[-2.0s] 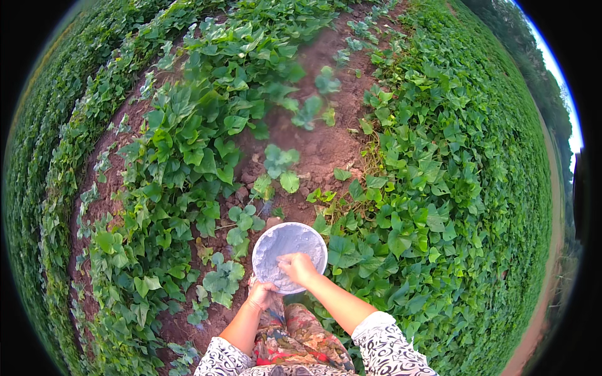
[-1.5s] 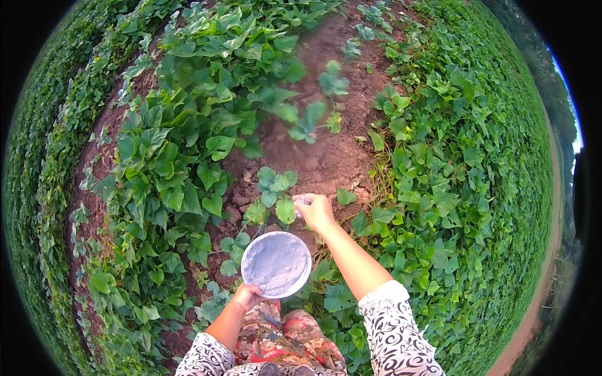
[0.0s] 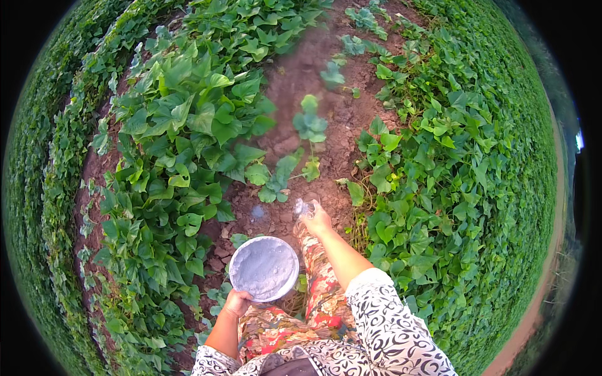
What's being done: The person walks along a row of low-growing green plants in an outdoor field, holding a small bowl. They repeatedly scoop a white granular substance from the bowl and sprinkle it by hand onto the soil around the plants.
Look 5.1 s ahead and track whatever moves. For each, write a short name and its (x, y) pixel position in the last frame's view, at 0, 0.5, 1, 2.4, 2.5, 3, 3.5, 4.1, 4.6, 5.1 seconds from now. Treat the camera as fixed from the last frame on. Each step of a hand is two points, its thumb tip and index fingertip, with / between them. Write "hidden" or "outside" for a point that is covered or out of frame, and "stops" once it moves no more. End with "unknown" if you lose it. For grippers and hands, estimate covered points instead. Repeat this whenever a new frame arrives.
white round bowl of grey-white powder: (264, 269) (318, 223) (322, 191) (354, 109) (355, 105) (386, 75) (388, 43) (371, 13) (383, 15) (410, 27)
left hand: (251, 296)/(253, 280) (298, 253)/(302, 236) (308, 218)/(310, 204) (348, 121)/(346, 117) (350, 116)/(346, 114) (381, 85)/(378, 81) (389, 47)/(384, 48) (376, 15)/(370, 20) (389, 16)/(381, 20) (420, 30)/(409, 32)
right hand: (300, 217)/(308, 207) (304, 230)/(311, 224) (344, 167)/(342, 167) (369, 71)/(372, 69) (371, 68)/(372, 66) (378, 71)/(379, 73) (393, 37)/(389, 38) (402, 4)/(399, 7) outside/(401, 1) (409, 9)/(408, 10)

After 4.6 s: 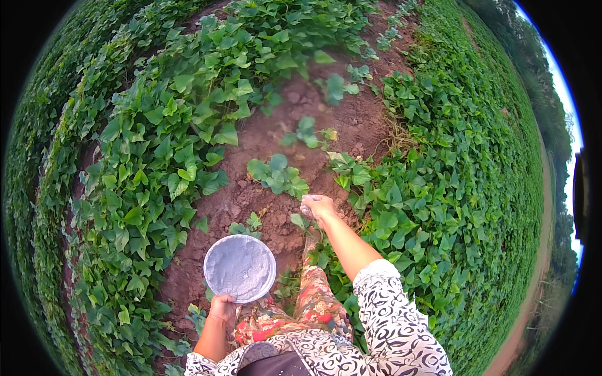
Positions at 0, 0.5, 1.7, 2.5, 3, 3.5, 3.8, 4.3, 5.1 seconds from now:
white round bowl of grey-white powder: (240, 269) (291, 266) (278, 277) (392, 202) (406, 144) (415, 107) (406, 104) (389, 133) (397, 122)
left hand: (232, 299)/(234, 281) (288, 295)/(284, 278) (277, 305)/(274, 290) (379, 232)/(378, 217) (394, 158)/(393, 148) (407, 116)/(402, 112) (401, 118)/(397, 113) (398, 148)/(387, 145) (401, 137)/(393, 133)
right hand: (302, 199)/(302, 197) (299, 236)/(300, 232) (294, 262)/(289, 251) (381, 212)/(382, 199) (399, 155)/(396, 147) (416, 107)/(418, 108) (404, 108)/(400, 104) (371, 97)/(368, 96) (400, 118)/(399, 118)

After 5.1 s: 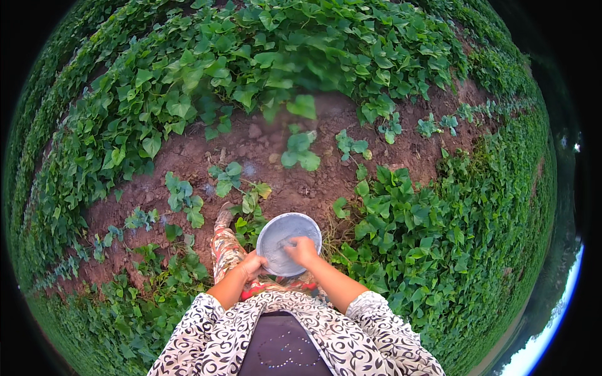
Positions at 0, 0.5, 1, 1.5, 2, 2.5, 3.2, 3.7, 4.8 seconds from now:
white round bowl of grey-white powder: (289, 244) (274, 249) (342, 239) (362, 199) (358, 183) (409, 175) (408, 166) (441, 165) (436, 117)
left hand: (266, 264)/(273, 251) (256, 269)/(261, 255) (316, 253)/(324, 240) (342, 211)/(345, 200) (343, 194)/(342, 184) (391, 179)/(393, 172) (399, 172)/(396, 163) (440, 173)/(434, 169) (437, 119)/(430, 117)
right hand: (285, 247)/(291, 244) (302, 226)/(305, 223) (327, 243)/(333, 237) (381, 184)/(379, 181) (396, 150)/(396, 148) (397, 173)/(400, 174) (431, 150)/(429, 150) (460, 150)/(460, 147) (456, 116)/(455, 116)

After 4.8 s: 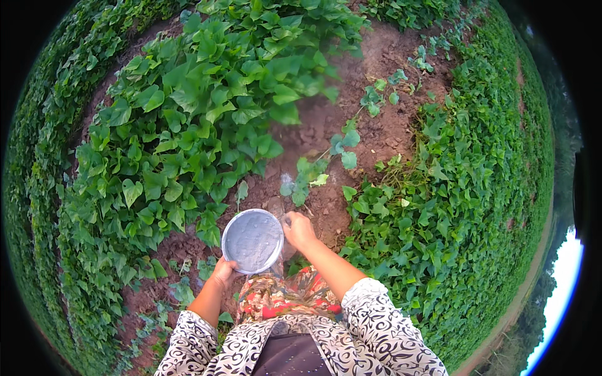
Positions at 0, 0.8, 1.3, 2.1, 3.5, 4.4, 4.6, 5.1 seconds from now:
white round bowl of grey-white powder: (252, 242) (299, 197) (329, 211) (405, 152) (432, 101) (464, 93) (465, 88) (452, 74)
left hand: (239, 267)/(242, 251) (283, 228)/(285, 211) (320, 240)/(319, 223) (394, 171)/(392, 161) (431, 113)/(425, 107) (465, 98)/(458, 93) (465, 91)/(460, 88) (453, 75)/(447, 74)
right hand: (284, 225)/(287, 221) (313, 195)/(312, 190) (357, 175)/(356, 173) (412, 153)/(409, 150) (443, 91)/(440, 91) (463, 89)/(460, 86) (466, 83)/(463, 83) (463, 64)/(462, 64)

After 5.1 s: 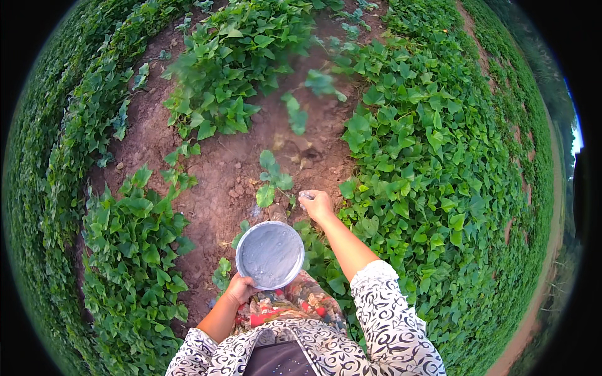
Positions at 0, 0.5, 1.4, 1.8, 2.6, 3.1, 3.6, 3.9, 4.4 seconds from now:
white round bowl of grey-white powder: (270, 255) (294, 216) (313, 167) (345, 124) (310, 66) (283, 67) (305, 53) (305, 44) (294, 36)
left hand: (255, 283)/(258, 266) (273, 245)/(277, 228) (309, 194)/(305, 183) (339, 145)/(333, 136) (291, 68)/(294, 70) (265, 66)/(268, 69) (286, 54)/(289, 56) (288, 47)/(292, 47) (279, 38)/(282, 40)
right hand: (301, 197)/(306, 189) (292, 208)/(298, 202) (336, 119)/(340, 113) (343, 116)/(347, 117) (327, 51)/(325, 53) (336, 48)/(341, 50) (297, 45)/(303, 50) (293, 38)/(294, 40) (322, 24)/(320, 26)

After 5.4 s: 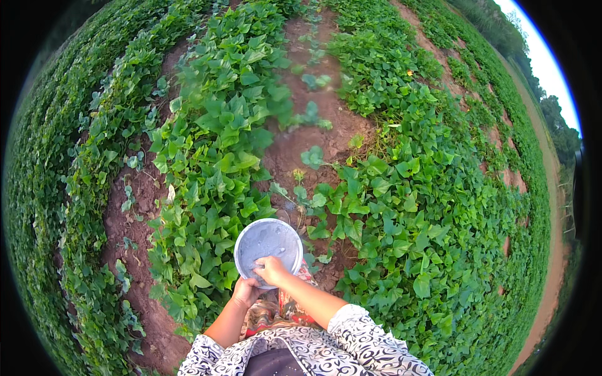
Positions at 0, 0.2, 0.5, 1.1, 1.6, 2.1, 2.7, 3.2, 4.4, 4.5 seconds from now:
white round bowl of grey-white powder: (268, 253) (273, 221) (278, 186) (291, 172) (298, 128) (286, 107) (309, 93) (334, 69) (302, 58) (304, 56)
left hand: (258, 283)/(261, 266) (260, 248)/(264, 233) (266, 209)/(267, 199) (278, 191)/(279, 183) (285, 142)/(287, 137) (272, 111)/(274, 112) (294, 94)/(295, 97) (326, 71)/(327, 73) (296, 55)/(294, 60) (297, 54)/(296, 58)
right hand: (254, 269)/(258, 262) (265, 227)/(263, 225) (300, 150)/(298, 150) (299, 152)/(301, 151) (290, 130)/(289, 128) (324, 97)/(325, 98) (309, 75)/(309, 74) (331, 68)/(332, 70) (312, 55)/(314, 56) (308, 55)/(311, 57)

